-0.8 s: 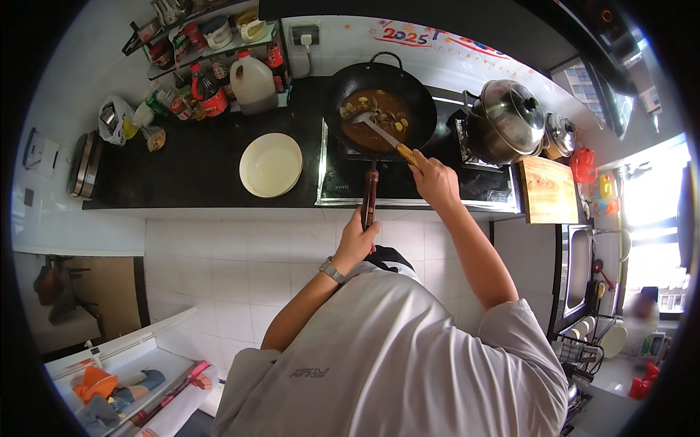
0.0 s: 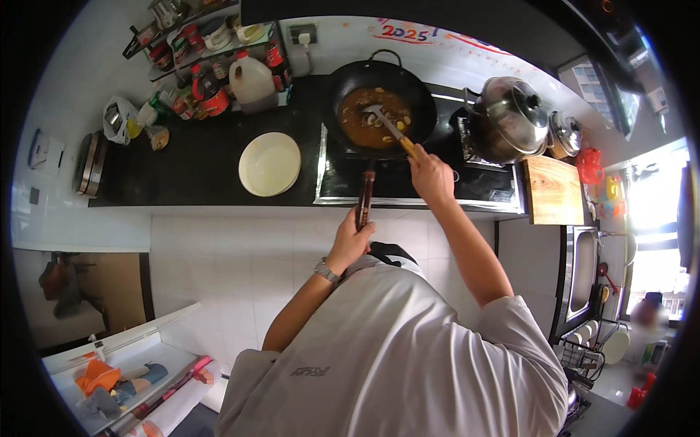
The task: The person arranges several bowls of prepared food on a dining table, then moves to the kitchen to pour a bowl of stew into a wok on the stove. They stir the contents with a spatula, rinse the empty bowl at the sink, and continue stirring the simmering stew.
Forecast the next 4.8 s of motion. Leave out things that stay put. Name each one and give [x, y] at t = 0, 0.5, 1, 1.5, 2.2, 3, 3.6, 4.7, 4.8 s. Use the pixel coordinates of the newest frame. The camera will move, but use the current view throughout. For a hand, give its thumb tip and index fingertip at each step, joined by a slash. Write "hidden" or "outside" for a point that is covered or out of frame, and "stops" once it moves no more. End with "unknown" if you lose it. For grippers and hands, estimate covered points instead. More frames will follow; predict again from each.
metal spatula with wooden handle: [395, 131] [410, 116] [414, 127] [418, 137] [411, 149] [411, 160] [414, 137] [394, 152] [394, 152]
left hand: [373, 224]/[367, 208] [365, 223]/[359, 217] [361, 226]/[352, 222] [358, 228]/[354, 228] [359, 223]/[352, 219] [365, 225]/[350, 218] [362, 225]/[347, 218] [354, 221]/[351, 217] [353, 221]/[351, 217]
right hand: [410, 159]/[416, 146] [422, 145]/[428, 137] [425, 160]/[431, 150] [434, 170]/[436, 164] [427, 185]/[432, 175] [436, 190]/[431, 191] [435, 168]/[436, 163] [435, 288]/[434, 293] [437, 289]/[433, 294]

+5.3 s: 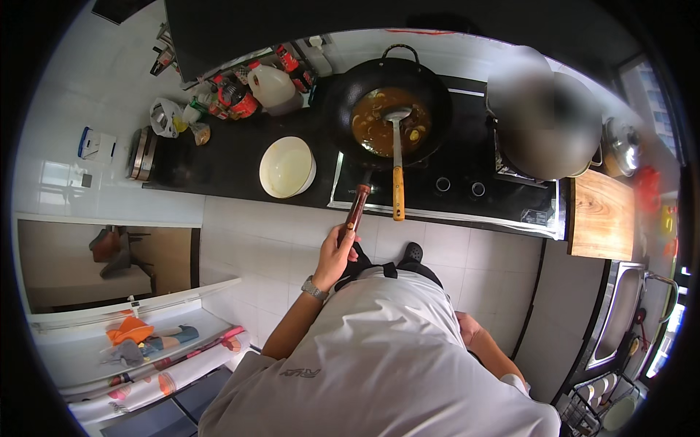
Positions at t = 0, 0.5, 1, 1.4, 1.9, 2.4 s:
black smartphone: hidden hidden hidden [476, 307] [366, 245] [341, 279]
left hand: [350, 231]/[354, 227] [351, 233]/[354, 229] [354, 234]/[353, 228] [346, 233]/[337, 219] [298, 233]/[351, 167] [268, 245]/[316, 207]
right hand: [447, 309]/[435, 313] [430, 294]/[427, 281] [416, 279]/[414, 269] [483, 300]/[486, 307] [381, 264]/[373, 244] [360, 280]/[341, 281]

